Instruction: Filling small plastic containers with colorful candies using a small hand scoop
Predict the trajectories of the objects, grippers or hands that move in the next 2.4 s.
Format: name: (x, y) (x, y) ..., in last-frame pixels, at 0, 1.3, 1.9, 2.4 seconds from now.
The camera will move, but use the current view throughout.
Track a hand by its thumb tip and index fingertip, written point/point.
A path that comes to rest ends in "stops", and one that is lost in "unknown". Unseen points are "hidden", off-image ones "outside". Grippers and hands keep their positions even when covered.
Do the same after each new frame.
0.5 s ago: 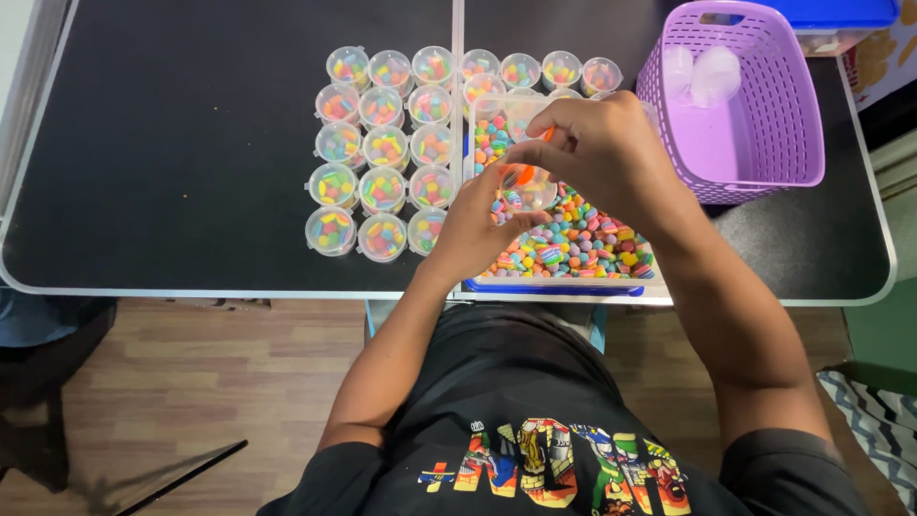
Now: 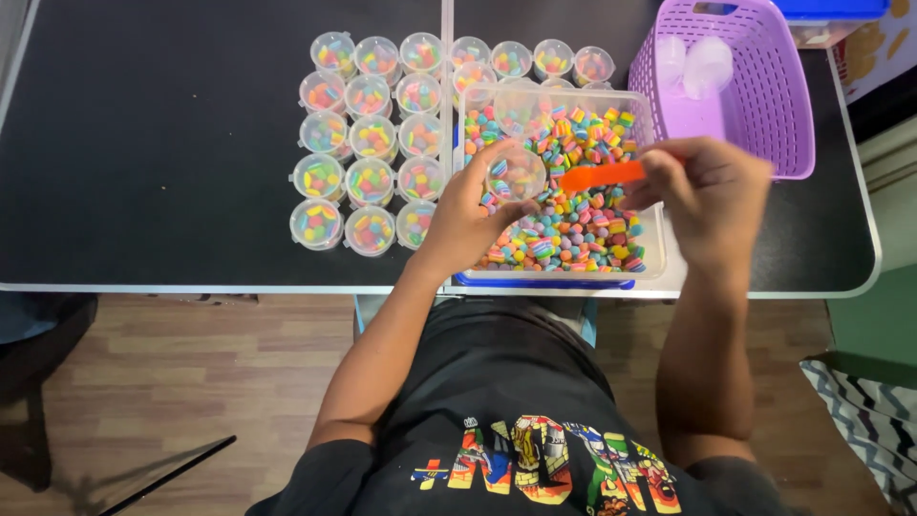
small orange scoop: (602, 175) (562, 161) (565, 167) (569, 161)
right hand: (644, 145)/(640, 152) (583, 143)/(580, 150) (592, 144)/(584, 148) (595, 137)/(593, 143)

